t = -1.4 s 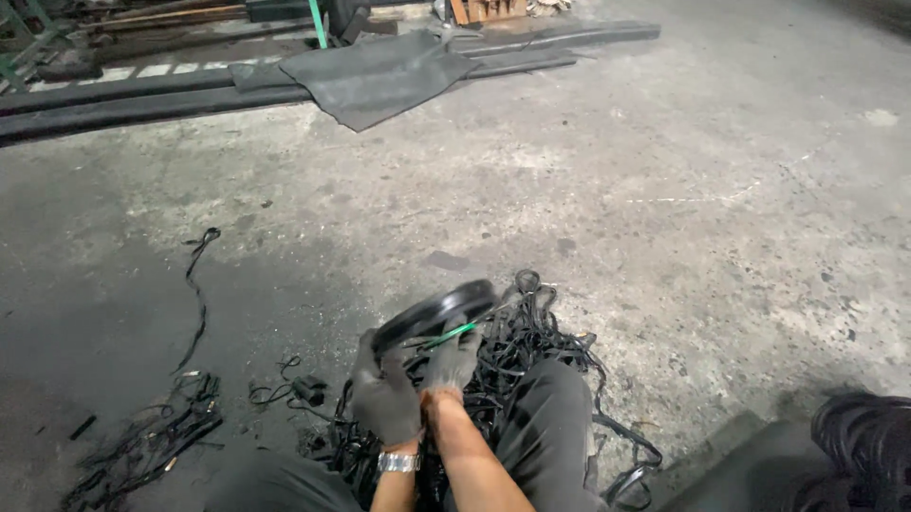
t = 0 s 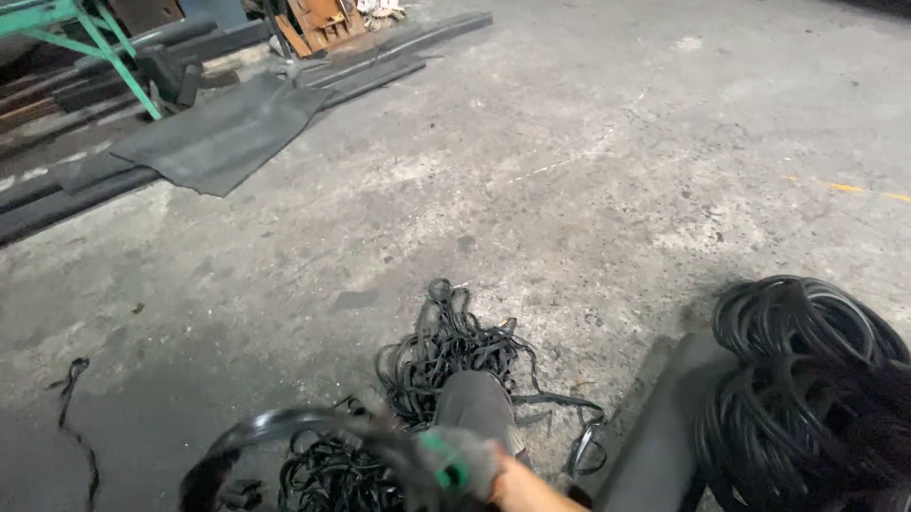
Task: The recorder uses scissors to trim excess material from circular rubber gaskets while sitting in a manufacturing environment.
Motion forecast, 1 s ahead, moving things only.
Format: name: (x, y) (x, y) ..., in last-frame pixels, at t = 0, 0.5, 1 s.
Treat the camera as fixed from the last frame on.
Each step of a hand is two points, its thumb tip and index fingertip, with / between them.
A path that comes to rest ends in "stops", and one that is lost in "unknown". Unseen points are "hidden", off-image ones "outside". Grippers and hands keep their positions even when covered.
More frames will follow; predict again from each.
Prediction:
black circular rubber gasket: (306, 462) (399, 493) (334, 423)
green-handled scissors: (434, 452) (480, 490) (447, 339)
right hand: (433, 447)/(428, 452) (533, 461)/(520, 454) (445, 343)/(436, 339)

